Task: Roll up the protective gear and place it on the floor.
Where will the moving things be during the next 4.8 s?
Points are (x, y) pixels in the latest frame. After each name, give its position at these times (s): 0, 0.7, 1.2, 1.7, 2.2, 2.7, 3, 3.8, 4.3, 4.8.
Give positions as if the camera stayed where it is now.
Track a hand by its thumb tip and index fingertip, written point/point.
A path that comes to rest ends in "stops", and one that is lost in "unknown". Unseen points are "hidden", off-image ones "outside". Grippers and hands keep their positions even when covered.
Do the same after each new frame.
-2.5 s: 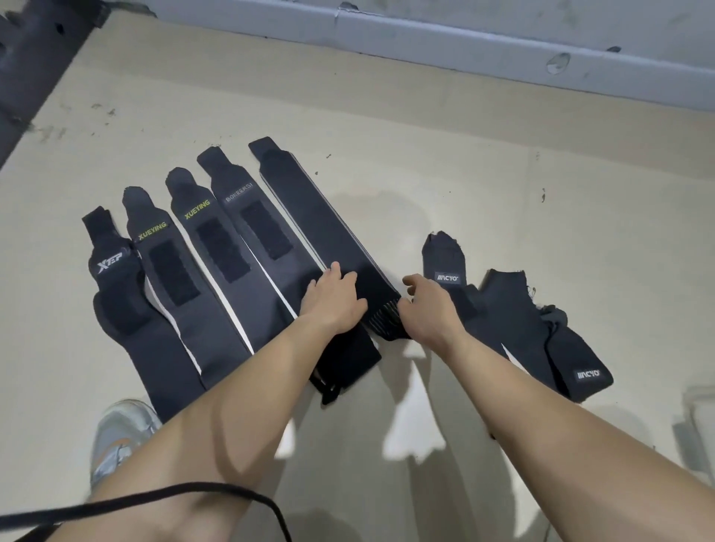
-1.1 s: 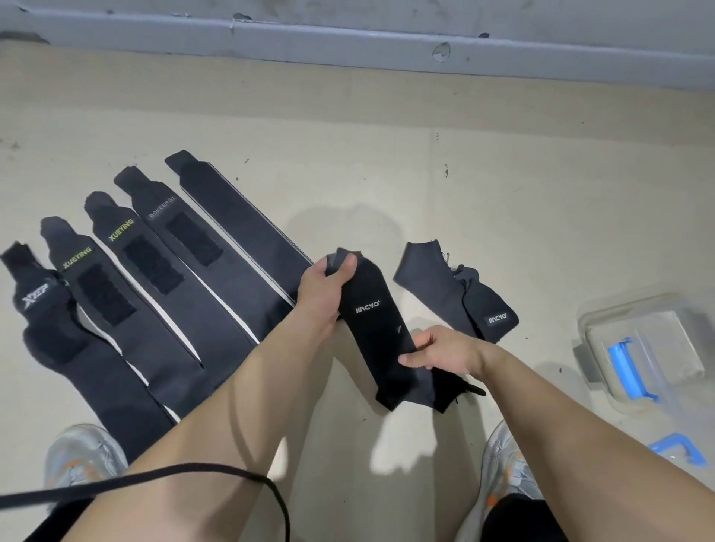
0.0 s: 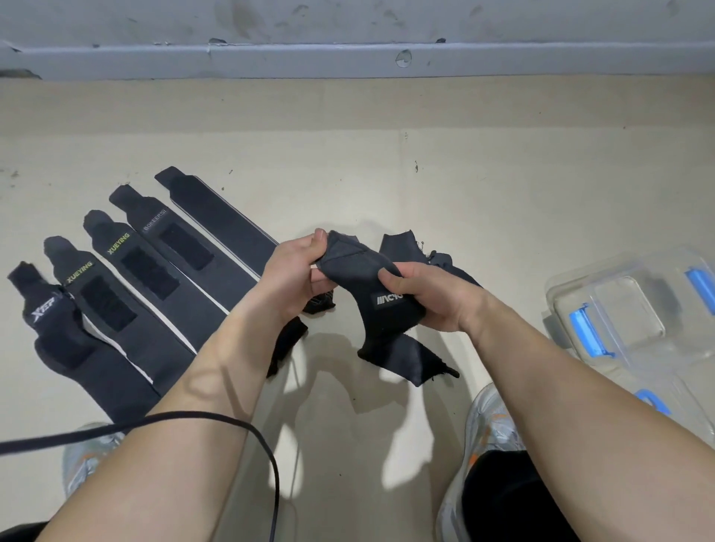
black wrist wrap with white logo: (385, 307) (360, 272) (302, 334) (312, 317) (264, 303) (350, 305) (358, 314) (272, 376) outside (140, 405)
black wrist wrap with white logo: (411, 250) (411, 250) (411, 250) (411, 250) (417, 262) (423, 272) (424, 277) (401, 240) (315, 350) (292, 224)
left hand: (322, 232)/(346, 243) (304, 222)/(335, 187) (168, 214)/(148, 130) (36, 82)/(135, 132) (224, 152)/(242, 154) (350, 265)/(346, 269) (354, 276)/(356, 275) (340, 222)/(310, 272) unknown
right hand: (376, 274)/(361, 284) (343, 203)/(340, 219) (279, 164)/(202, 220) (247, 217)/(203, 204) (268, 217)/(277, 221) (466, 301)/(457, 299) (441, 278)/(465, 275) (383, 214)/(392, 195) (202, 248)/(231, 210) (288, 81)/(275, 92)

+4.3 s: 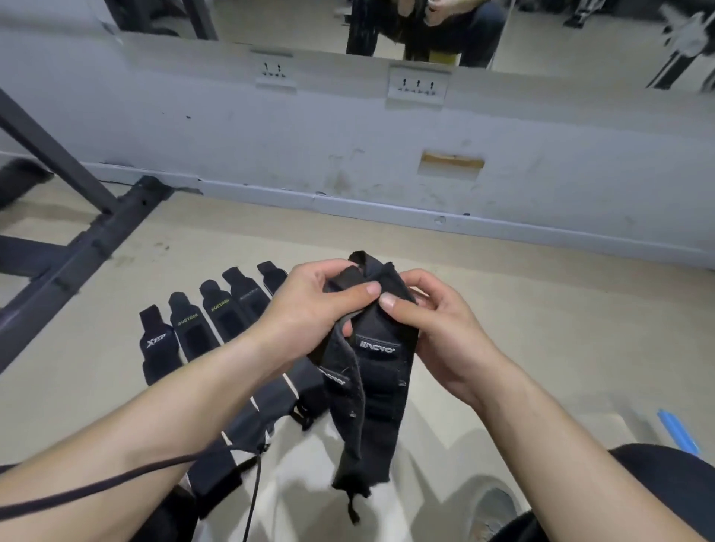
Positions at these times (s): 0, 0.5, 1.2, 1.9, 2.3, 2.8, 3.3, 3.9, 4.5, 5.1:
black wrist wrap with white logo: (340, 380) (336, 348) (343, 346) (345, 303) (352, 374) (361, 361) (366, 311) (306, 304) (335, 310) (395, 312)
black wrist wrap with white logo: (382, 363) (378, 299) (395, 307) (396, 326) (366, 310) (370, 308) (367, 301) (302, 298) (331, 306) (395, 312)
left hand: (380, 289)/(375, 304) (369, 287)/(360, 305) (341, 262)/(354, 285) (334, 239)/(346, 247) (352, 247)/(369, 256) (357, 250)/(377, 260) (360, 254)/(369, 240) (265, 205)/(274, 202) (264, 209)/(280, 226) (375, 334)/(382, 330)
right hand: (383, 300)/(379, 293) (399, 257)/(394, 260) (406, 253)/(408, 247) (384, 281)/(391, 272) (368, 270)/(377, 264) (371, 269)/(380, 265) (375, 251)/(363, 267) (312, 328)/(305, 302) (346, 297)/(329, 285) (427, 255)/(417, 251)

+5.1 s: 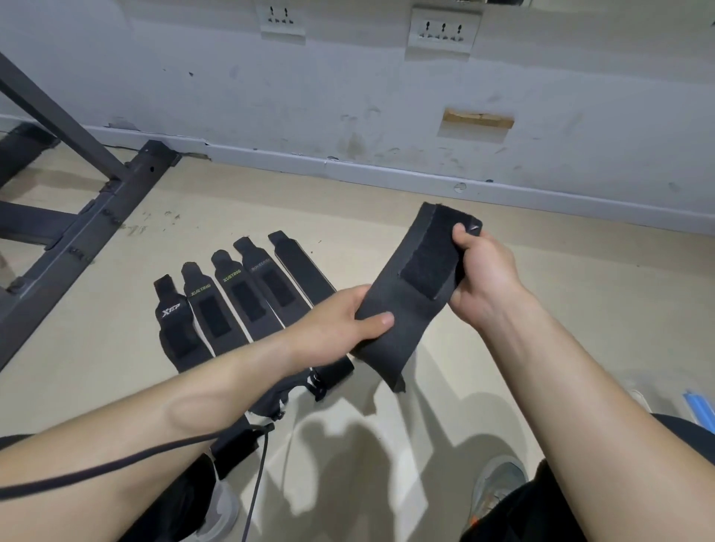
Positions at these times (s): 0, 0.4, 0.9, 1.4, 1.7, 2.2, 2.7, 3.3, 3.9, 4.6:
black wrist wrap with white logo: (413, 291) (359, 299) (384, 293) (343, 301) (377, 274) (401, 283) (359, 270) (371, 288) (372, 283) (400, 269)
black wrist wrap with white logo: (413, 291) (359, 299) (384, 293) (343, 301) (377, 274) (401, 283) (359, 270) (371, 288) (372, 283) (400, 269)
left hand: (391, 314)/(399, 309) (346, 248)/(360, 250) (383, 294)/(389, 293) (358, 262)/(369, 263) (343, 247)/(361, 273) (369, 236)/(372, 241) (345, 212)/(329, 235) (355, 216)/(331, 238) (366, 230)/(355, 231) (386, 315)/(381, 286)
right hand: (450, 228)/(439, 223) (369, 267)/(366, 267) (404, 253)/(416, 250) (382, 284)/(354, 265) (398, 238)/(391, 229) (396, 233)/(393, 244) (392, 245)/(372, 233) (369, 255)/(355, 247) (369, 260)/(355, 241) (433, 214)/(409, 203)

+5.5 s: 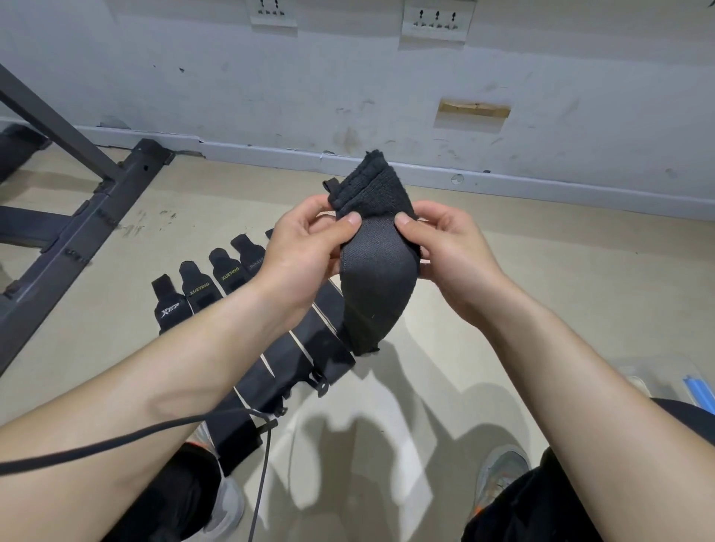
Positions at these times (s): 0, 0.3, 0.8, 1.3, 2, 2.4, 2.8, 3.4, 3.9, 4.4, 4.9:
black wrist wrap with white logo: (378, 257) (379, 284) (391, 289) (375, 290) (383, 284) (365, 307) (368, 300) (368, 302) (367, 294) (356, 296) (373, 295)
black wrist wrap with white logo: (378, 257) (379, 284) (391, 289) (375, 290) (383, 284) (365, 307) (368, 300) (368, 302) (367, 294) (356, 296) (373, 295)
left hand: (356, 219)/(358, 205) (359, 237)/(368, 212) (370, 252)/(375, 245) (364, 241)/(361, 231) (359, 254)/(367, 231) (367, 249)/(361, 232) (368, 253)/(359, 228) (363, 251)/(358, 247) (359, 241)/(355, 228) (360, 241)/(354, 227) (370, 261)/(368, 239)
right hand: (395, 219)/(382, 218) (405, 227)/(383, 207) (394, 236)/(393, 238) (388, 231)/(384, 218) (386, 237)/(386, 227) (377, 254)/(378, 246) (380, 248)/(373, 241) (378, 276)/(367, 245) (383, 250)/(408, 239) (371, 257)/(366, 258) (374, 262)/(388, 241)

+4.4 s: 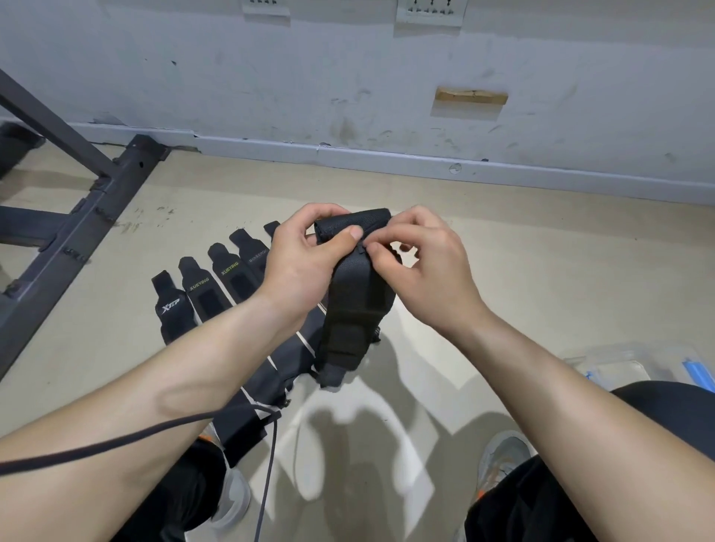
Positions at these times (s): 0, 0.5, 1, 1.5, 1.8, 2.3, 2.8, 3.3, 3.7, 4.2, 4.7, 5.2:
black wrist wrap with white logo: (355, 285) (373, 284) (373, 284) (370, 284) (372, 288) (363, 294) (369, 282) (374, 279) (370, 280) (363, 278) (372, 283) (360, 282)
black wrist wrap with white logo: (355, 285) (373, 284) (373, 284) (370, 284) (372, 288) (363, 294) (369, 282) (374, 279) (370, 280) (363, 278) (372, 283) (360, 282)
left hand: (358, 230)/(352, 216) (369, 249)/(366, 227) (365, 233)/(368, 226) (359, 244)/(370, 246) (363, 261)/(374, 240) (364, 252)/(368, 235) (362, 250)/(364, 243) (372, 234)/(352, 222) (372, 245)/(383, 245) (359, 230)/(352, 226) (370, 244)/(357, 228) (359, 234)/(362, 237)
right hand: (370, 246)/(365, 247) (373, 250)/(386, 229) (381, 237)/(390, 228) (382, 243)/(382, 222) (386, 256)/(389, 237) (380, 254)/(381, 243) (379, 258)/(379, 230) (374, 254)/(380, 217) (380, 234)/(384, 214) (367, 242)/(371, 227) (385, 229)/(374, 230) (368, 241)/(374, 226)

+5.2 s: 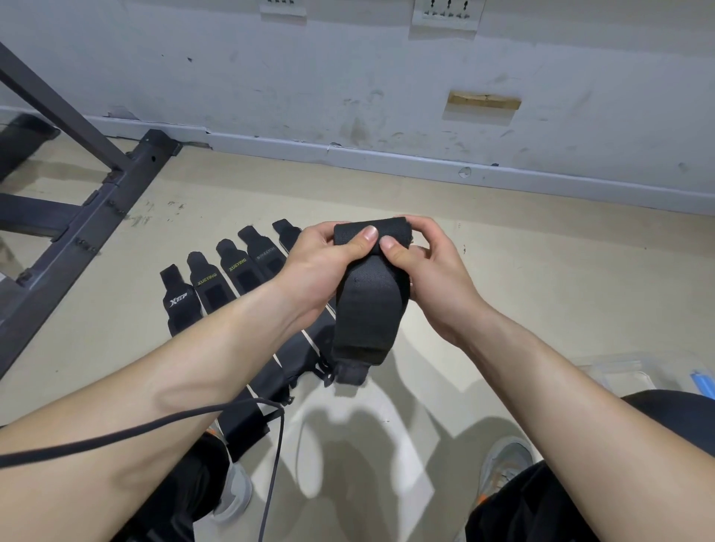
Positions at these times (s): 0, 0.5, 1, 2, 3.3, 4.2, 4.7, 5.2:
black wrist wrap with white logo: (371, 282) (383, 284) (382, 274) (379, 273) (379, 285) (384, 278) (385, 279) (389, 283)
black wrist wrap with white logo: (371, 282) (383, 284) (382, 274) (379, 273) (379, 285) (384, 278) (385, 279) (389, 283)
left hand: (372, 234)/(374, 237) (386, 250)/(373, 221) (374, 231)/(378, 234) (373, 218)/(363, 233) (380, 303)/(382, 228) (391, 254)/(373, 237) (391, 272)/(371, 242) (395, 238)/(381, 251)
right hand: (381, 241)/(387, 226) (390, 229)/(387, 230) (389, 228)/(392, 208) (388, 221)/(385, 230) (384, 271)/(358, 293) (387, 253)/(388, 249) (396, 245)/(392, 244) (392, 251)/(397, 243)

